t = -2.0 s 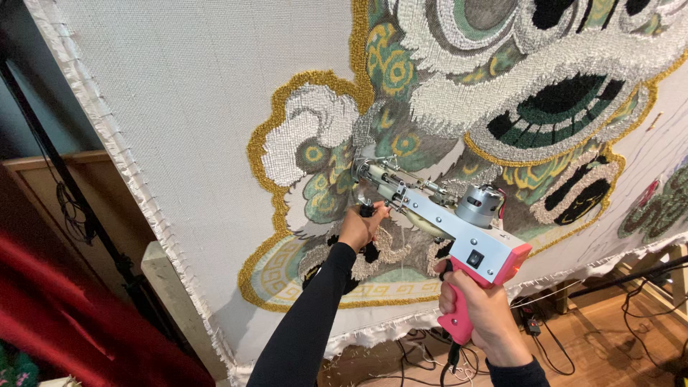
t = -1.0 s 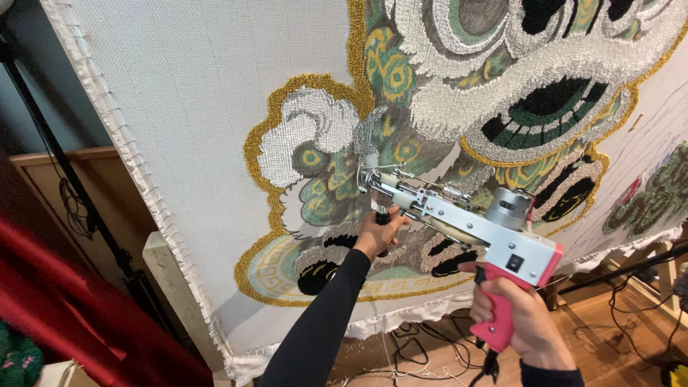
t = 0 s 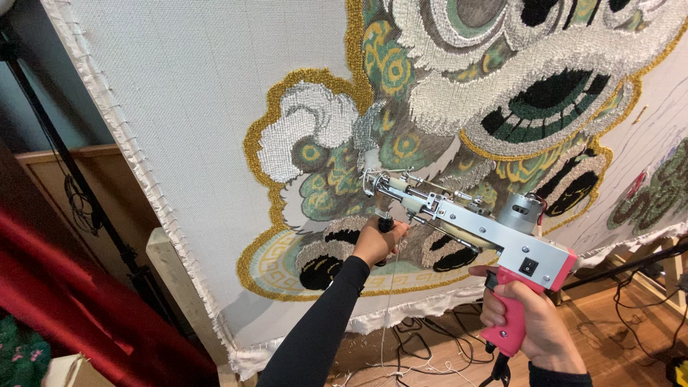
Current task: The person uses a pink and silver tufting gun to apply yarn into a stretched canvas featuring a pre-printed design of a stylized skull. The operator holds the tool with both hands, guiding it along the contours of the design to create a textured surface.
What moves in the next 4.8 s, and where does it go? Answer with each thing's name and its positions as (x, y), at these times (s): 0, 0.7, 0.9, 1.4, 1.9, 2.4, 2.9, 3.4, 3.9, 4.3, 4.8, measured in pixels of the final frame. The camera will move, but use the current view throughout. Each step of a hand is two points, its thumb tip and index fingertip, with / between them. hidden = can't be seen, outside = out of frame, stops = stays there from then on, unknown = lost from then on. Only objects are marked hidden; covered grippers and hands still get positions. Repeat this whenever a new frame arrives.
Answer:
pink and silver tufting gun: (491, 232) (461, 220) (453, 219) (452, 219) (473, 221) (511, 230) (491, 235) (488, 228) (477, 225) (451, 220) (461, 218)
white yarn strand: (389, 301) (383, 292) (377, 289) (394, 287) (381, 291) (397, 298) (389, 303) (390, 299) (387, 293) (381, 289) (405, 282)
left hand: (404, 226)/(402, 229) (392, 207)/(388, 209) (387, 204)/(383, 205) (385, 200)/(384, 199) (403, 205)/(398, 199) (420, 210)/(421, 215) (408, 221)/(410, 228) (407, 220)/(404, 226) (400, 212)/(397, 214) (387, 204)/(383, 202) (392, 199)/(387, 193)
right hand: (498, 288)/(473, 273) (459, 268)/(442, 256) (448, 267)/(440, 264) (445, 263)/(434, 259) (475, 272)/(456, 258) (521, 291)/(491, 271) (497, 292)/(472, 275) (493, 283)/(467, 268) (476, 276)/(456, 261) (450, 264)/(442, 261) (456, 262)/(443, 255)

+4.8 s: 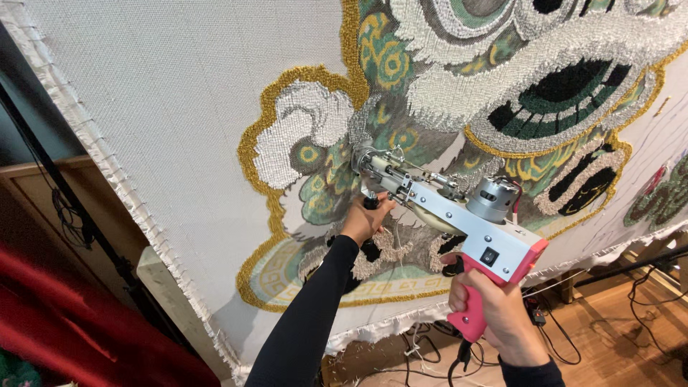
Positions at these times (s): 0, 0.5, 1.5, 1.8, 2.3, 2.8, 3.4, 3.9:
pink and silver tufting gun: (467, 224) (512, 240) (490, 240) (482, 234) (453, 231) (450, 231) (445, 230) (450, 226)
white yarn strand: (409, 290) (408, 308) (394, 311) (396, 307) (388, 301) (398, 297) stops
left hand: (393, 203)/(387, 197) (418, 222)/(419, 221) (405, 231)/(403, 236) (401, 228)/(400, 233) (388, 215)/(386, 219) (386, 210)/(383, 212) (386, 202)/(390, 202) (388, 197)/(386, 192)
right hand: (463, 273)/(449, 265) (520, 303)/(490, 280) (499, 301)/(470, 283) (487, 292)/(463, 276) (449, 279)/(438, 275) (447, 279)/(439, 276) (442, 281)/(439, 273) (446, 277)/(443, 269)

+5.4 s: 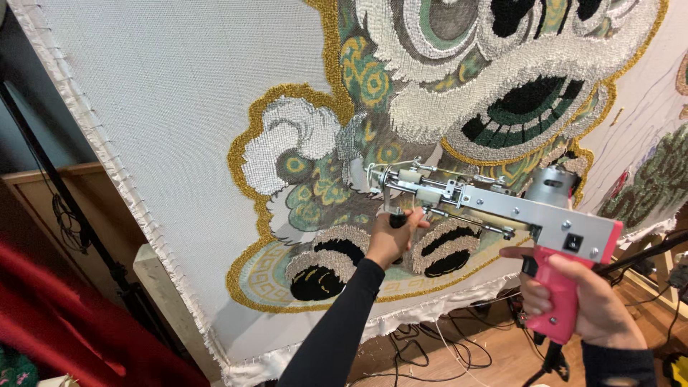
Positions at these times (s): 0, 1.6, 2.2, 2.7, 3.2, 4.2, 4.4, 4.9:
pink and silver tufting gun: (516, 212) (384, 252) (381, 273) (414, 240) (461, 242) (484, 242) (484, 240) (481, 236)
white yarn strand: (428, 306) (546, 92) (504, 224) (365, 326) (368, 335) (384, 306) stops
left hand: (421, 211)/(424, 223) (323, 281)/(325, 285) (314, 296)/(313, 301) (341, 267)/(349, 272) (379, 265)/(378, 274) (395, 251)/(390, 254) (398, 239)/(391, 242) (394, 236)/(387, 238)
right hand: (546, 258)/(500, 250) (605, 18)/(581, 21) (533, 160)/(527, 142) (452, 265)/(442, 273) (485, 264)/(483, 275) (503, 275)/(494, 281) (502, 271)/(490, 279) (492, 269)/(482, 278)

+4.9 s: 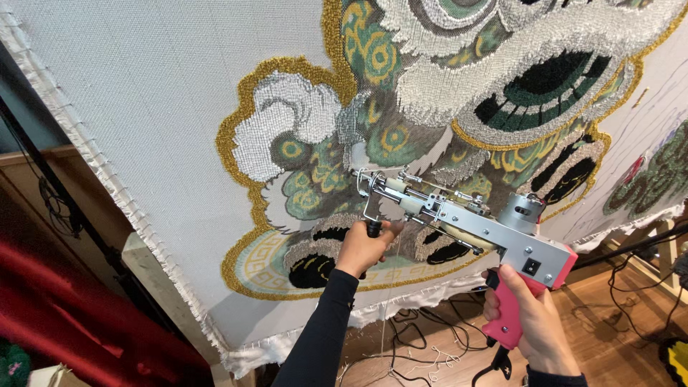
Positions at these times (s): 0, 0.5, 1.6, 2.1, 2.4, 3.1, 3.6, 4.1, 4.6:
pink and silver tufting gun: (493, 233) (492, 236) (500, 241) (513, 241) (510, 240) (491, 244) (485, 240) (479, 235) (464, 227)
white yarn strand: (387, 301) (385, 301) (394, 300) (407, 294) (397, 298) (382, 306) (381, 308) (375, 305) (371, 302)
small white yarn scrap: hidden hidden hidden (345, 161) (357, 194) hidden hidden hidden hidden
left hand: (397, 230)/(390, 231) (394, 229)/(386, 232) (366, 204)/(363, 205) (346, 169)/(342, 170) (358, 201)/(353, 200) (399, 234)/(404, 236) (397, 233)/(395, 237) (393, 230)/(391, 232) (379, 219)/(378, 221)
right hand: (505, 270)/(493, 278) (504, 274)/(490, 281) (514, 280)/(506, 282) (528, 281)/(512, 284) (525, 282)/(510, 285) (505, 282)/(495, 291) (496, 280)/(480, 289) (490, 274)/(482, 284) (468, 263)/(458, 271)

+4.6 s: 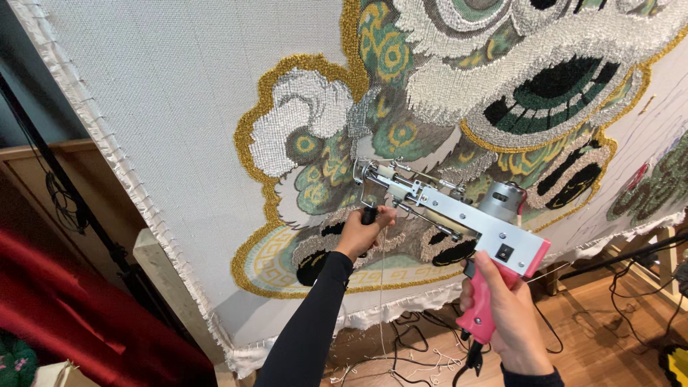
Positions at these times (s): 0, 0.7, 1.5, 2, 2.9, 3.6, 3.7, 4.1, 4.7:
pink and silver tufting gun: (477, 223) (455, 216) (457, 215) (454, 211) (454, 205) (478, 210) (490, 213) (532, 224) (506, 234)
white yarn strand: (382, 296) (383, 293) (391, 287) (404, 283) (369, 282) (382, 293) (386, 291) (405, 299) (393, 302)
left hand: (392, 214)/(390, 216) (376, 201)/(375, 202) (378, 195)/(376, 198) (379, 190)/(377, 193) (377, 182)/(377, 186) (397, 192)/(395, 188) (402, 194)/(403, 194) (420, 210)/(422, 214) (404, 229)/(407, 233)
right hand: (482, 257)/(471, 265) (444, 262)/(437, 262) (446, 261)/(437, 256) (447, 257)/(440, 252) (447, 250)/(441, 247) (475, 262)/(460, 250) (492, 268)/(474, 252) (536, 284)/(511, 271) (512, 288)/(490, 278)

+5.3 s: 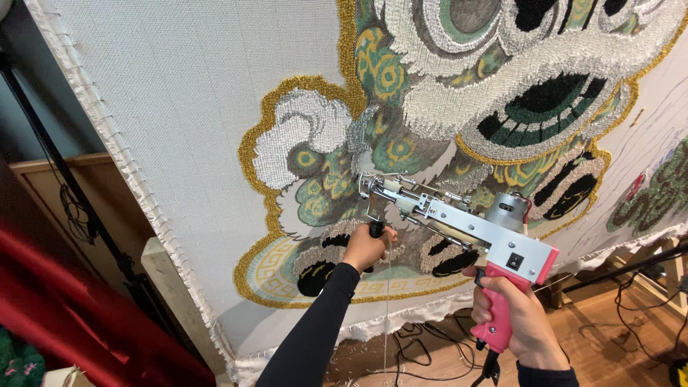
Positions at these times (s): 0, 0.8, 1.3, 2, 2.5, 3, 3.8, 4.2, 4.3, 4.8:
pink and silver tufting gun: (484, 232) (455, 228) (450, 227) (453, 218) (454, 212) (457, 209) (484, 215) (516, 232) (517, 236) (492, 244)
white yarn strand: (387, 306) (376, 297) (371, 289) (384, 284) (402, 277) (406, 278) (386, 289) (390, 303) (398, 305) (397, 312)
left hand: (391, 230)/(393, 237) (383, 217)/(383, 222) (378, 209)/(382, 209) (377, 199)/(382, 199) (379, 194)/(383, 193) (379, 189)/(382, 191) (399, 198)/(399, 195) (415, 213)/(414, 216) (416, 218)/(416, 218) (406, 232)/(407, 236)
right hand: (484, 281)/(466, 274) (452, 271)/(441, 263) (447, 269)/(441, 269) (445, 263)/(440, 261) (447, 256)/(440, 253) (450, 254)/(441, 251) (479, 266)/(465, 257) (516, 289)/(491, 275) (516, 294)/(491, 280) (495, 297)/(473, 286)

